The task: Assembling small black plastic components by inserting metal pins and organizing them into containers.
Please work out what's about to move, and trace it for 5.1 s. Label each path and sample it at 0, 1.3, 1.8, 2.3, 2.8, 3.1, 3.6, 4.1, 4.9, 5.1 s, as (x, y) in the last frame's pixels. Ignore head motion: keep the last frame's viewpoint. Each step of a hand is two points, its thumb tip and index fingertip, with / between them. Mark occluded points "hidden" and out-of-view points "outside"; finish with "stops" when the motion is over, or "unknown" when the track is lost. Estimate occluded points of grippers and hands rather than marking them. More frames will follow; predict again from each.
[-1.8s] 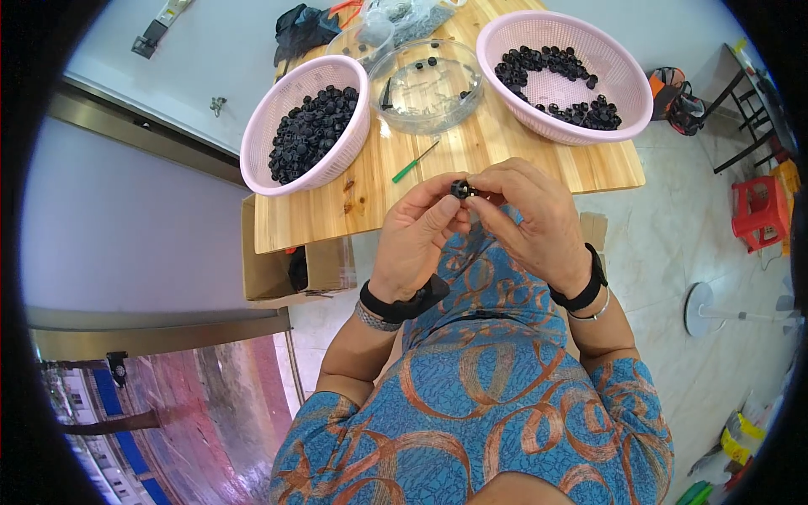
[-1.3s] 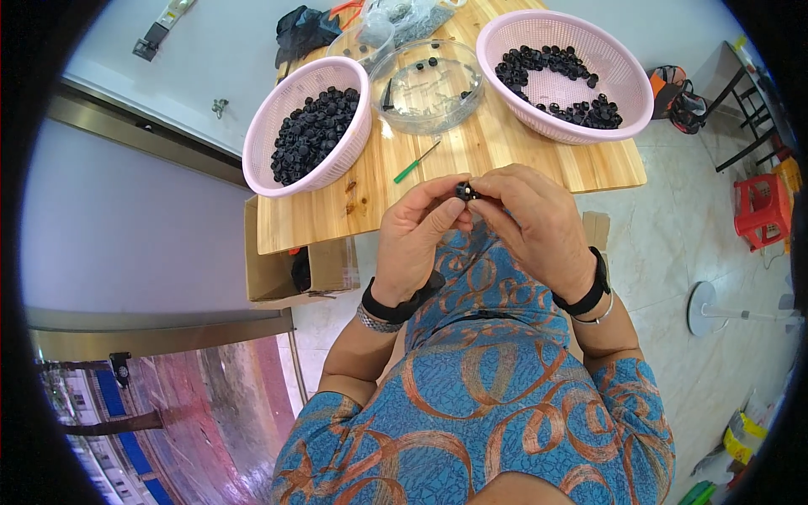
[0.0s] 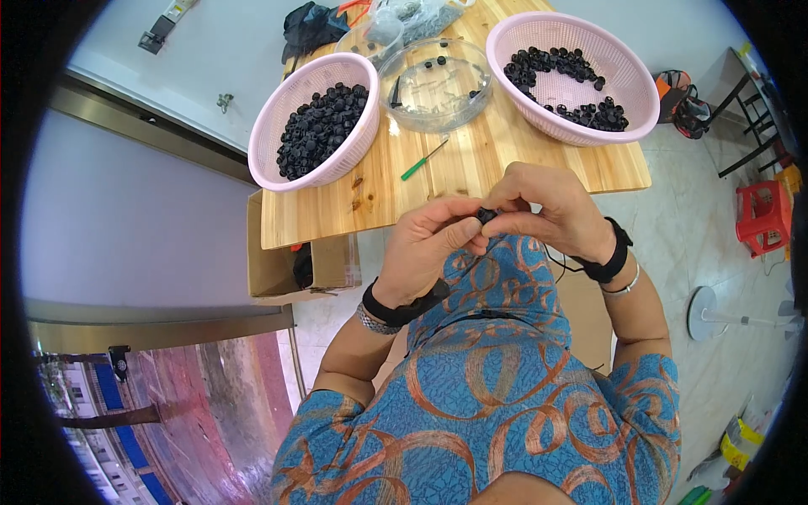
black plastic cap: (485, 216) (350, 141) hidden hidden hidden hidden hidden hidden hidden hidden
black plastic insert: hidden hidden hidden hidden hidden hidden hidden (378, 241) (403, 229) (412, 237)
left hand: (474, 224)/(485, 205) (344, 156)/(346, 132) (291, 99)/(300, 91) (369, 36)/(374, 35) (369, 76)/(366, 71) (369, 61)/(379, 54) (382, 32)/(390, 34) (372, 247)/(386, 235) (397, 235)/(407, 220) (407, 244)/(417, 229)
right hand: (498, 233)/(495, 206) (496, 221)/(498, 196) (491, 135)/(500, 115) (523, 164)/(532, 136) (538, 205)/(546, 184) (533, 200)/(539, 182) (503, 138)/(508, 121) (445, 112)/(441, 101) (432, 117)/(431, 104) (428, 112)/(429, 107)

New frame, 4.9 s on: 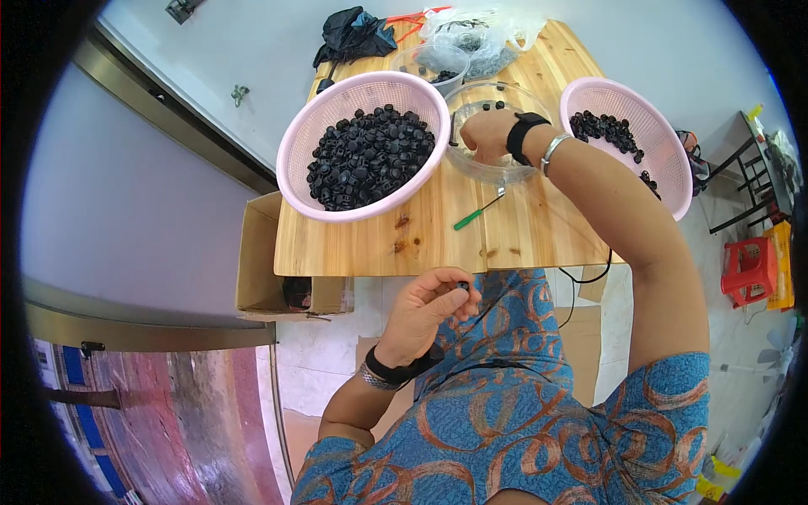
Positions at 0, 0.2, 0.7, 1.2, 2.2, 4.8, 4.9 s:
black plastic insert: (463, 287) (469, 295) (464, 265) (487, 226) (522, 238) (537, 248) (538, 248)
thin metal pin: hidden hidden hidden (501, 207) (527, 236) (540, 245) (541, 246)
left hand: (458, 292)/(467, 277) (465, 301)/(474, 286) (461, 273)/(467, 255) (485, 237)/(487, 217) (518, 247)/(518, 226) (530, 259)/(533, 237) (531, 259)/(535, 236)
right hand: (483, 164)/(482, 149) (479, 156)/(479, 150) (479, 121)/(475, 126) (532, 186)/(515, 177) (539, 246)/(538, 233) (555, 259)/(556, 247) (557, 256)/(557, 243)

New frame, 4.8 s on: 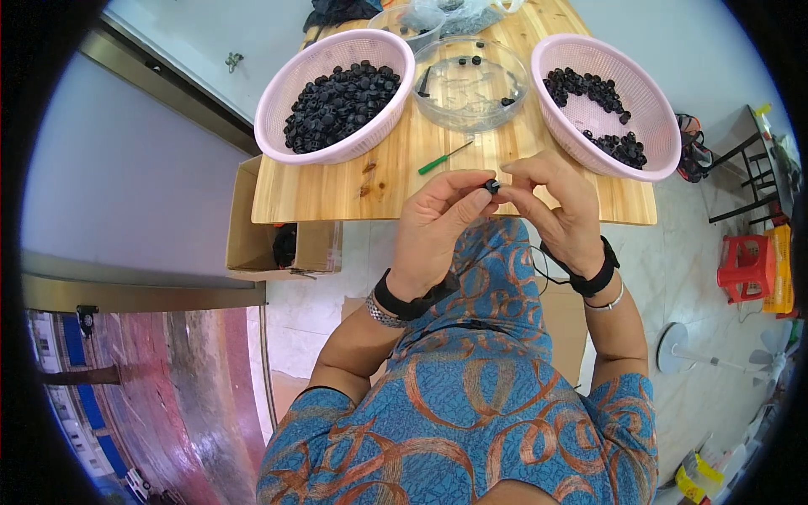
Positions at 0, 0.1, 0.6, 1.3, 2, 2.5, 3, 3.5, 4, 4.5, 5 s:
black plastic insert: (491, 186) (492, 186) (481, 177) (484, 180) (495, 177) (486, 184) (507, 197) (516, 203) (514, 204) (521, 207) (522, 212)
thin metal pin: (495, 183) (496, 184) (484, 174) (486, 177) (499, 173) (483, 182) (504, 192) (515, 200) (514, 199) (520, 202) (521, 206)
left hand: (483, 196)/(489, 175) (485, 196)/(491, 174) (471, 184)/(477, 165) (474, 185)/(480, 169) (485, 189)/(492, 166) (472, 195)/(488, 175) (502, 213)/(498, 190) (505, 218)/(506, 200) (504, 220)/(507, 199) (506, 221)/(510, 203) (506, 223)/(511, 208)
right hand: (509, 196)/(508, 182) (511, 194)/(510, 178) (624, 109)/(620, 99) (591, 131)/(590, 126) (512, 181)/(512, 174) (500, 201)/(500, 178) (512, 215)/(510, 186) (529, 212)/(510, 191) (525, 211)/(513, 192) (521, 220)/(521, 196) (520, 225)/(526, 202)

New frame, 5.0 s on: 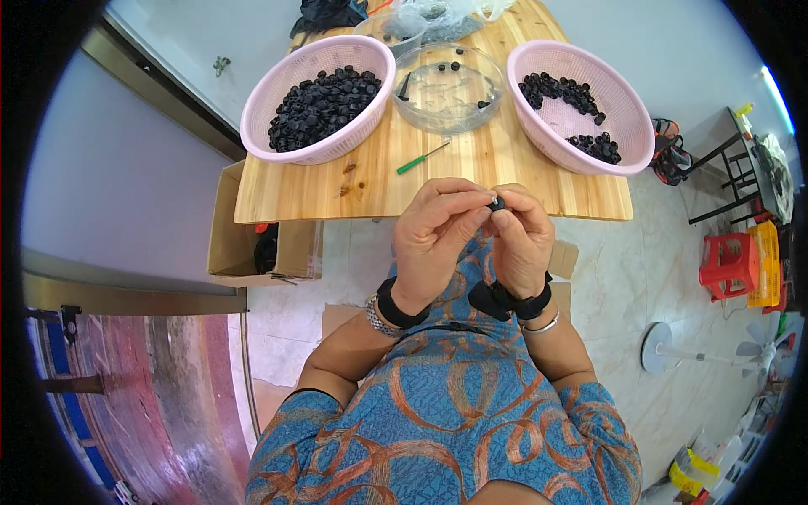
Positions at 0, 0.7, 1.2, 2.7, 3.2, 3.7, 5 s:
black plastic insert: (496, 203) (484, 199) (479, 203) (492, 204) (494, 204) (486, 211) (474, 220)
thin metal pin: (495, 198) (473, 198) (471, 200) hidden hidden hidden hidden
black plastic cap: hidden (455, 192) (453, 195) (473, 198) (476, 201) (479, 209) (468, 220)
left hand: (481, 214)/(485, 199) (441, 201)/(453, 177) (439, 204)/(452, 183) (462, 205)/(470, 182) (462, 207)/(473, 187) (466, 219)/(472, 197) (458, 230)/(463, 210)
right hand: (494, 217)/(499, 194) (486, 214)/(491, 191) (478, 215)/(489, 195) (500, 218)/(506, 202) (499, 217)/(508, 205) (497, 224)/(506, 212) (483, 233)/(493, 218)

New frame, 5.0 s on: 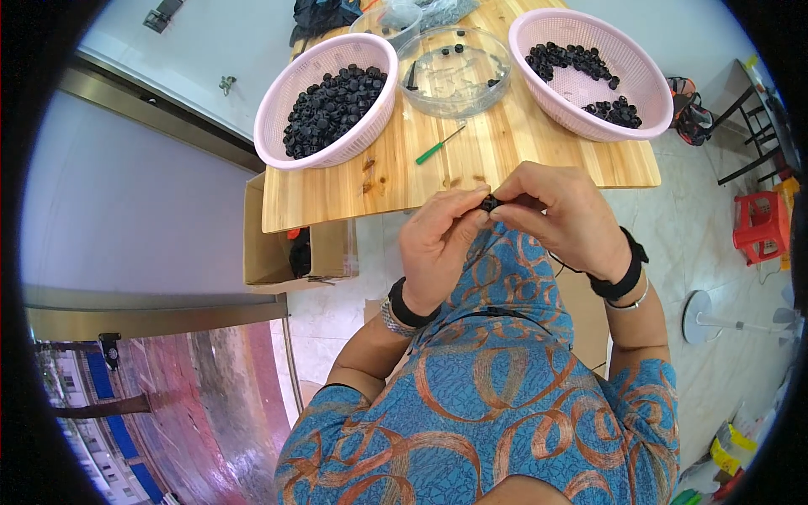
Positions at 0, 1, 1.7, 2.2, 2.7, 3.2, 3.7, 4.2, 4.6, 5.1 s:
black plastic cap: (489, 203) (506, 224) (501, 213) hidden hidden hidden hidden hidden hidden hidden
black plastic insert: hidden hidden hidden hidden hidden hidden hidden (430, 152) (409, 271) (417, 236)
left hand: (481, 215)/(484, 194) (487, 225)/(502, 213) (483, 211)/(500, 202) (306, 120)/(310, 101) (375, 21)/(377, 19) (383, 55)/(383, 52) (397, 39)/(387, 38) (419, 163)/(436, 149) (402, 275)/(417, 266) (412, 245)/(425, 229)
right hand: (505, 215)/(514, 198) (517, 239)/(507, 213) (510, 223)/(504, 195) (539, 196)/(532, 165) (523, 209)/(517, 186) (530, 204)/(525, 187) (532, 198)/(528, 177) (477, 61)/(479, 57) (465, 82)/(466, 75) (455, 77)/(457, 71)

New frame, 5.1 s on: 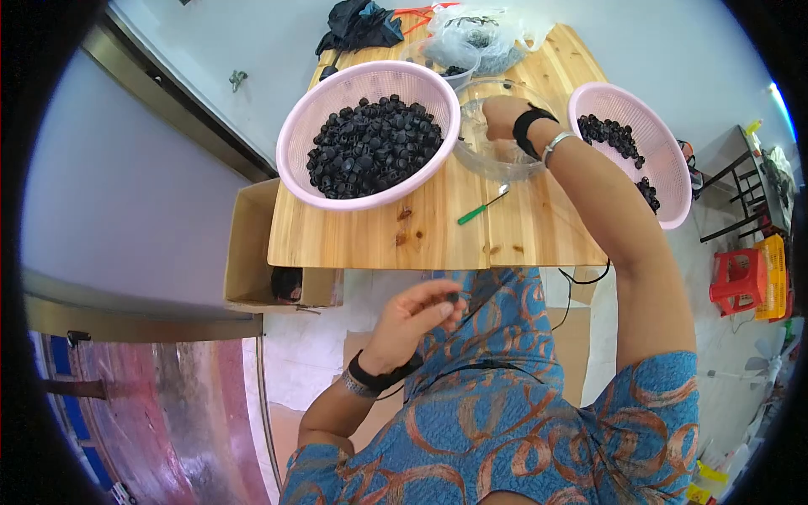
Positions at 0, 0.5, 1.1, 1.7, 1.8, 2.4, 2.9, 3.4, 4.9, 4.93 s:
black plastic insert: (452, 298) (488, 252) (532, 273) (543, 263) (541, 259) (517, 255) (509, 254) (528, 227) (549, 269) (549, 271)
thin metal pin: hidden (498, 243) (540, 271) (548, 263) (541, 254) (518, 252) (510, 250) (528, 224) (551, 267) (551, 269)
left hand: (448, 308)/(460, 292) (487, 266)/(484, 241) (532, 287)/(533, 262) (538, 279)/(536, 256) (535, 270)/(533, 251) (513, 265)/(509, 248) (505, 260)/(503, 247) (523, 240)/(526, 214) (535, 278)/(546, 257) (535, 279)/(545, 258)
right hand: (496, 130)/(497, 124) (510, 244)/(504, 236) (548, 274)/(550, 266) (553, 275)/(557, 264) (562, 270)/(562, 256) (630, 164)/(631, 159) (627, 186)/(629, 182) (632, 197)/(623, 180) (542, 283)/(552, 265) (543, 282)/(554, 264)

